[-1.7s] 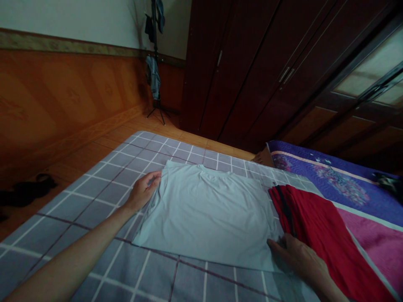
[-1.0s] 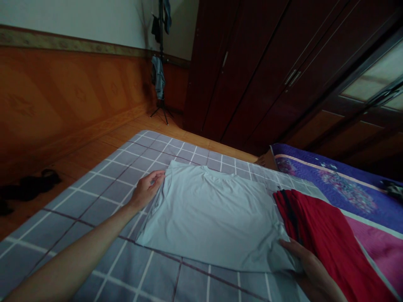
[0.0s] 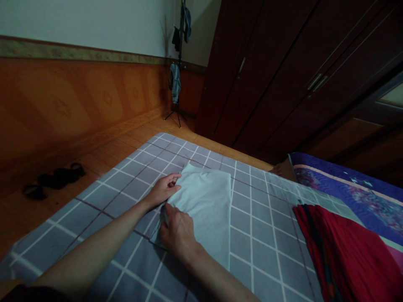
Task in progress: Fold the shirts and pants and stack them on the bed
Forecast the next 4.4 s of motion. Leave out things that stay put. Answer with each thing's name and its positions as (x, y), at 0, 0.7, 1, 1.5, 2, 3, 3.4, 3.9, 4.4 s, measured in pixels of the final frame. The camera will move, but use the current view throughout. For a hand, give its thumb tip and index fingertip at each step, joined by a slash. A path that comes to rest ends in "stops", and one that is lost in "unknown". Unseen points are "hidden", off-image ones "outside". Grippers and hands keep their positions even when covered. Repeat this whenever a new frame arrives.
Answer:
left hand: (180, 187)/(182, 178) (179, 188)/(183, 178) (180, 187)/(183, 178) (184, 177)/(185, 170) (188, 166)/(193, 160) (207, 190)/(210, 177) (215, 182)/(213, 169) (212, 167)/(205, 158) (210, 167)/(205, 159)
right hand: (168, 226)/(165, 211) (180, 267)/(176, 244) (150, 295)/(157, 248) (152, 287)/(155, 238) (158, 264)/(154, 238) (152, 284)/(156, 238) (156, 285)/(159, 238) (181, 268)/(186, 229) (198, 250)/(207, 214)

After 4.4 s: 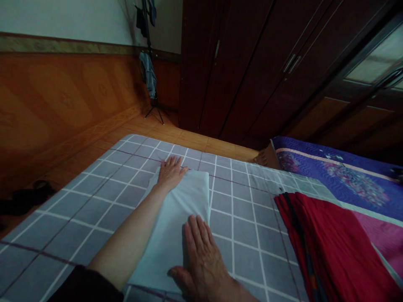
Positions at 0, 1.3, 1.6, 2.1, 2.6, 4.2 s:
light grey T-shirt: (175, 220) (175, 220) (175, 220) (175, 220) (175, 220) (169, 231)
left hand: (187, 168)/(181, 159) (192, 173)/(189, 159) (187, 172)/(183, 159) (181, 169)/(176, 157) (189, 189)/(190, 174) (153, 213)/(145, 216)
right hand: (171, 272)/(182, 225) (189, 189)/(201, 174) (182, 197)/(194, 177) unknown

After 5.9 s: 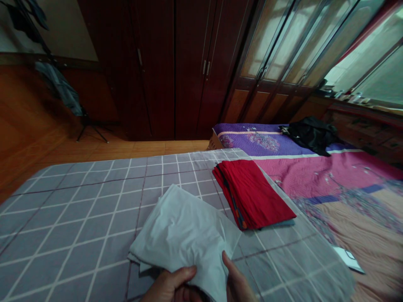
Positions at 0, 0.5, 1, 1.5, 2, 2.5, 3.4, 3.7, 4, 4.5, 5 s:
light grey T-shirt: (186, 237) (206, 246) (295, 206) (255, 189) (256, 191) stops
left hand: (196, 266)/(199, 295) (181, 238)/(194, 239) (237, 176)/(236, 166) (238, 178)/(231, 172) (229, 192)/(224, 176) (209, 204)/(208, 190) (203, 201)/(205, 188) stops
right hand: (220, 253)/(202, 267) (238, 264)/(226, 240) (352, 212)/(335, 190) (264, 212)/(270, 213) (263, 221)/(269, 221) (270, 220)/(273, 227) (225, 181)/(233, 169) stops

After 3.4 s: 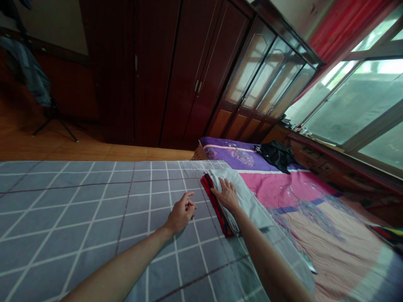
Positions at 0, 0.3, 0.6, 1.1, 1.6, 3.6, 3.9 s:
right hand: (213, 189)/(220, 178) (213, 190)/(220, 178) (213, 190)/(220, 178) (214, 191)/(220, 178) (214, 191)/(220, 178) (248, 195)/(249, 194) (246, 199)/(250, 204)

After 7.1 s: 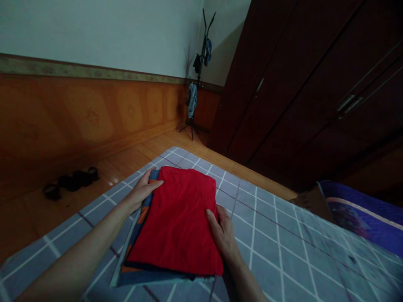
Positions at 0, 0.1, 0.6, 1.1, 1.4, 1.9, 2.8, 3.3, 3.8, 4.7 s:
red shirt: (179, 220) (180, 220) (184, 225) (184, 225) (184, 225) (187, 224) (199, 228) (146, 221) (88, 213) (121, 218)
navy blue shirt: (135, 237) (134, 238) hidden hidden hidden hidden hidden (180, 227) (182, 215) (170, 223)
orange and grey striped shirt: (142, 216) (142, 215) (157, 197) stops
left hand: (163, 180)/(159, 168) (164, 179)/(159, 165) (196, 181)/(196, 172) (195, 178)/(196, 178) (197, 180)/(197, 181) (198, 175)/(196, 176) (205, 167)/(198, 169) unknown
right hand: (208, 210)/(206, 204) (208, 212)/(205, 204) (207, 217)/(205, 201) (211, 214)/(205, 203) (213, 213)/(206, 203) (214, 211)/(205, 205) (216, 209)/(207, 209) unknown

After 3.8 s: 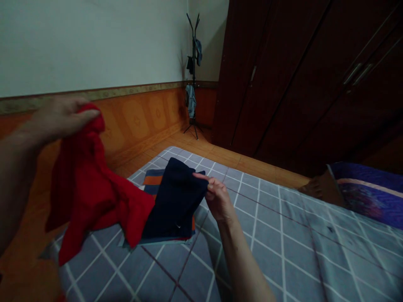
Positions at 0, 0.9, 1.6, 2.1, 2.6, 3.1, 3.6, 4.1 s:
red shirt: (94, 189) (120, 197) (112, 203) (114, 199) (116, 195) (94, 217) (94, 217) (90, 215)
navy blue shirt: (176, 200) (171, 209) (172, 208) (155, 213) (136, 219) (157, 230) (161, 231) (154, 230)
orange and grey striped shirt: (156, 185) (156, 185) (156, 185) (156, 185) (156, 185) (173, 208) (171, 206) (178, 205)
left hand: (104, 110)/(103, 118) (185, 182)/(188, 181) (178, 180)/(175, 181) unknown
right hand: (203, 187)/(202, 190) (195, 191)/(196, 189) (195, 197)/(193, 196) (191, 196)/(189, 192) (197, 190)/(195, 189) (183, 201)/(178, 200) (188, 186)/(187, 178) (185, 192)/(186, 183)

